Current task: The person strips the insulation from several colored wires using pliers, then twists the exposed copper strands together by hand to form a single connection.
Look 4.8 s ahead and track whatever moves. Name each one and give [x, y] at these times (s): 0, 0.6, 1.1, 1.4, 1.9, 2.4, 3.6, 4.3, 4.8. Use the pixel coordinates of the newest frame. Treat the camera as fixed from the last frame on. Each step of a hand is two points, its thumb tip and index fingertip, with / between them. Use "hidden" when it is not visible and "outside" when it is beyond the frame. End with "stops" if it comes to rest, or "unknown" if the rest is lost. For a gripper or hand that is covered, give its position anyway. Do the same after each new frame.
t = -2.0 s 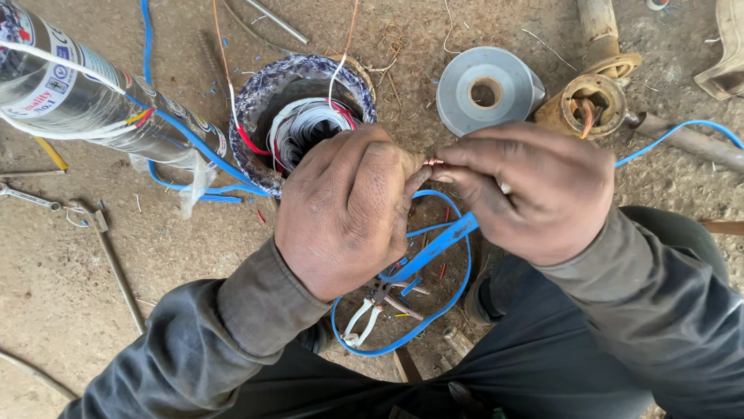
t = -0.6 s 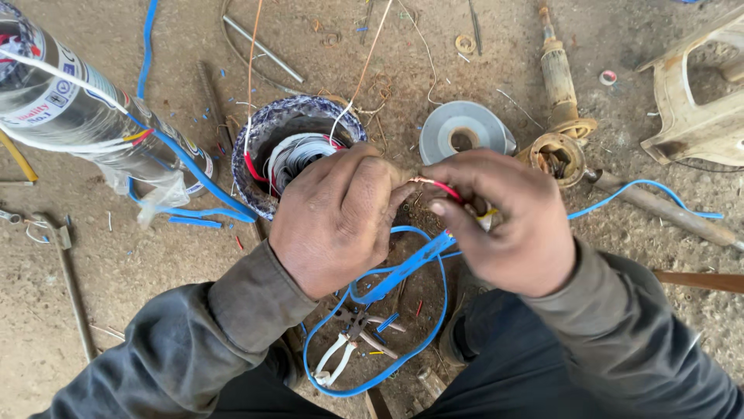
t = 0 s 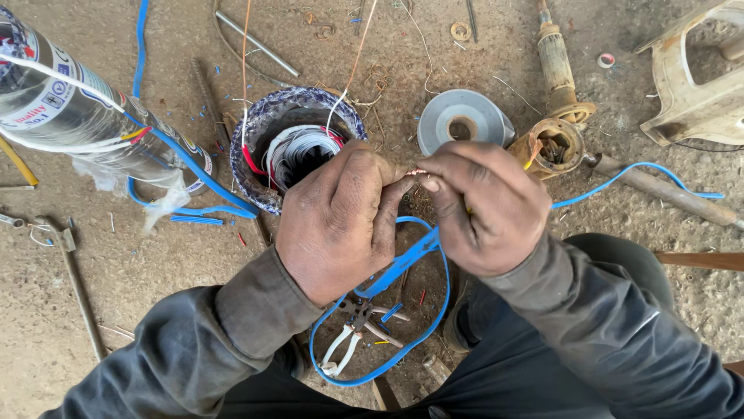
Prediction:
blue flat cable with red, yellow and blue cores: [418, 250] [425, 252] [424, 254] [422, 255] [403, 252] [413, 232] [418, 226] [421, 200] [413, 242]
thin white motor lead with copper end: [409, 173] [421, 174] [412, 198] [365, 207] [410, 175] [409, 175] [416, 218] [359, 253] [359, 253]
left hand: [407, 186]/[387, 178] [403, 194]/[399, 180] [404, 210]/[411, 202] [410, 214]/[409, 209] [401, 188]/[393, 180] [390, 189]/[390, 180] [425, 259]/[422, 204] [361, 107]/[349, 54] [350, 200]/[375, 154]
right hand: [419, 175]/[428, 162] [462, 168]/[438, 181] [447, 198]/[434, 190] [451, 205]/[441, 196] [537, 157]/[507, 152] [472, 167]/[454, 148] [494, 84]/[450, 96] [432, 64]/[418, 61] [420, 172]/[407, 173]

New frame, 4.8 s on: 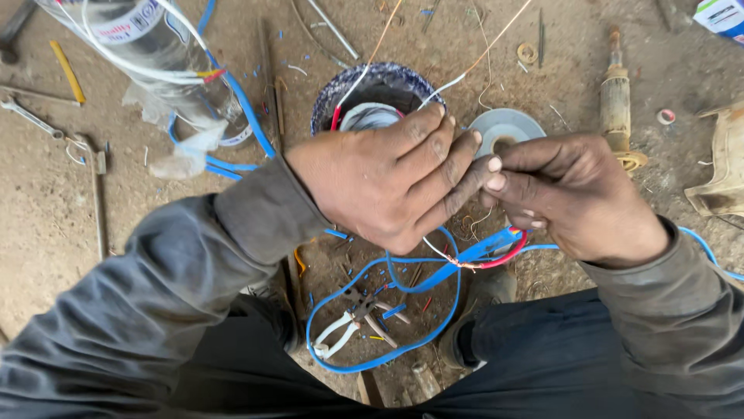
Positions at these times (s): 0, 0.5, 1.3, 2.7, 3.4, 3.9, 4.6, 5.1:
blue flat cable with red, yellow and blue cores: [471, 255] [453, 244] [467, 244] [475, 246] [478, 204] [479, 207] [481, 213] [475, 223]
thin white motor lead with copper end: [442, 90] [442, 90] [442, 90] [442, 90] [489, 99] [447, 129] [441, 138] [450, 141]
left hand: [422, 196]/[470, 156] [436, 196]/[440, 177] [458, 200]/[438, 215] [464, 204]/[462, 174] [477, 115]/[482, 98] [484, 137]/[491, 117] [492, 138]/[492, 122] [484, 143]/[475, 132]
right hand: [498, 185]/[483, 184] [480, 204]/[475, 187] [478, 204]/[476, 189] [478, 196]/[475, 188] [518, 108]/[513, 85] [517, 118]/[512, 104] [517, 130]/[518, 125] [520, 132]/[505, 129]

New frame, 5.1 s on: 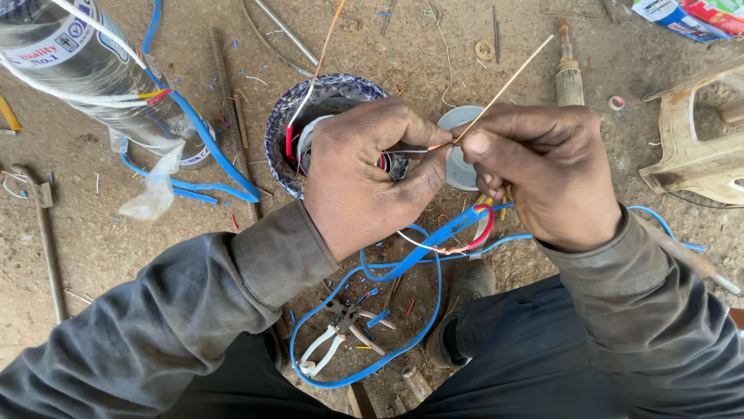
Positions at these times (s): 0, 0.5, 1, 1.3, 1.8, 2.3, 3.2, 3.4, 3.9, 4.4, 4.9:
blue flat cable with red, yellow and blue cores: [445, 233] [461, 238] [462, 236] [458, 244] [446, 241] [436, 244] [454, 231] [452, 232] [451, 235] [457, 224] [447, 236]
thin white motor lead with copper end: [413, 151] [456, 148] [455, 153] [426, 165] [485, 132] [410, 172] [438, 150] [458, 161] [467, 165] [441, 152] [460, 172]
left hand: [446, 153]/[436, 143] [449, 179]/[453, 156] [442, 170]/[441, 158] [451, 180]/[441, 134] [446, 141]/[477, 52] [439, 145]/[460, 171] [453, 155]/[449, 145] [456, 165]/[456, 179] [437, 187]/[421, 173] [443, 164]/[447, 125] [418, 190]/[428, 174]
right hand: [481, 138]/[466, 136] [473, 145]/[467, 145] [469, 151]/[468, 148] [469, 160]/[469, 160] [474, 164]/[475, 157] [464, 174]/[465, 157] [471, 140]/[469, 139] [469, 168]/[470, 162] [482, 162]/[477, 159] [472, 156]/[482, 160] [471, 169]/[476, 170]

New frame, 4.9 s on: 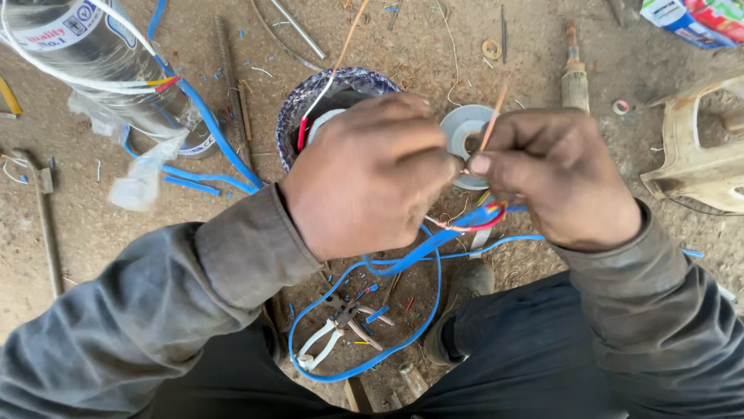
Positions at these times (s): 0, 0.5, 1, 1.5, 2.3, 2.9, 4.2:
blue flat cable with red, yellow and blue cores: [448, 234] [459, 222] [470, 206] [459, 214] [484, 222] [455, 207] [457, 217]
thin white motor lead with copper end: [463, 171] [474, 167] [472, 135] [458, 141] [440, 117] [457, 102] [458, 120]
left hand: [422, 188]/[431, 173] [468, 176]/[468, 180] [448, 145]/[444, 129] [436, 159]/[442, 131] [467, 270]/[443, 259] [444, 119]/[447, 106] [436, 135]/[435, 123]
right hand: [474, 169]/[479, 170] [484, 173]/[491, 171] [488, 145]/[490, 120] [476, 147]/[483, 132] [488, 140]/[480, 147] [469, 128]/[477, 103] [467, 133]/[483, 102]

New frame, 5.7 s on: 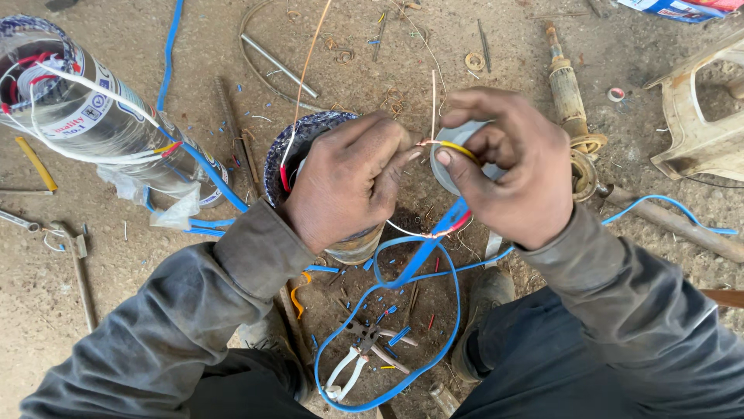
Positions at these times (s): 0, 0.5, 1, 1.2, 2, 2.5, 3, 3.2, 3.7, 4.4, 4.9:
blue flat cable with red, yellow and blue cores: [435, 236] [438, 251] [441, 238] [441, 240] [433, 245] [446, 242] [439, 240] [442, 245] [431, 250] [433, 237] [431, 239]
left hand: [396, 164]/[398, 152] [393, 171]/[400, 162] [399, 167]/[405, 156] [401, 166]/[408, 155] [402, 168]/[403, 156] [401, 165]/[409, 155] [396, 169]/[404, 158] [397, 166]/[404, 158] [402, 165]/[403, 153] [404, 158]/[398, 155] [405, 151]/[395, 148]
right hand: [444, 159]/[451, 118] [439, 162]/[446, 150] [445, 165]/[448, 135] [436, 166]/[442, 140] [447, 166]/[447, 144] [448, 160]/[437, 150] [437, 161]/[442, 149] [447, 147]/[444, 157] [448, 160]/[454, 144] [439, 161]/[449, 138] [443, 152]/[468, 109]

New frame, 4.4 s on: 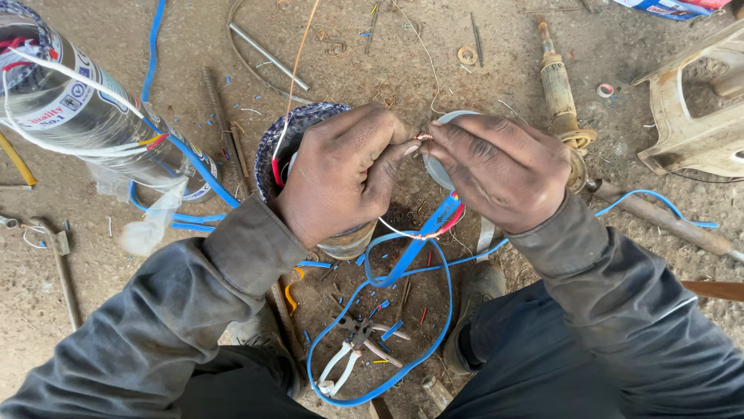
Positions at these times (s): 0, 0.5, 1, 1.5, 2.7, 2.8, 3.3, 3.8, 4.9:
blue flat cable with red, yellow and blue cores: [428, 230] [426, 233] [439, 245] [423, 234] [428, 232] [427, 228] [444, 239] [432, 233] [434, 233]
left hand: [399, 150]/[392, 146] [399, 142]/[389, 139] [389, 157]/[394, 146] [403, 146]/[395, 144] [405, 142]/[390, 144] [406, 146]/[392, 146] [406, 161]/[398, 156] [416, 156]/[401, 150] [414, 153]/[410, 147]
right hand: [434, 153]/[444, 129] [438, 143]/[464, 99] [439, 141]/[429, 149] [423, 140]/[444, 124] [447, 141]/[456, 122] [445, 140]/[453, 121] [442, 157]/[445, 148] [438, 145]/[449, 126] [518, 169]/[493, 165]

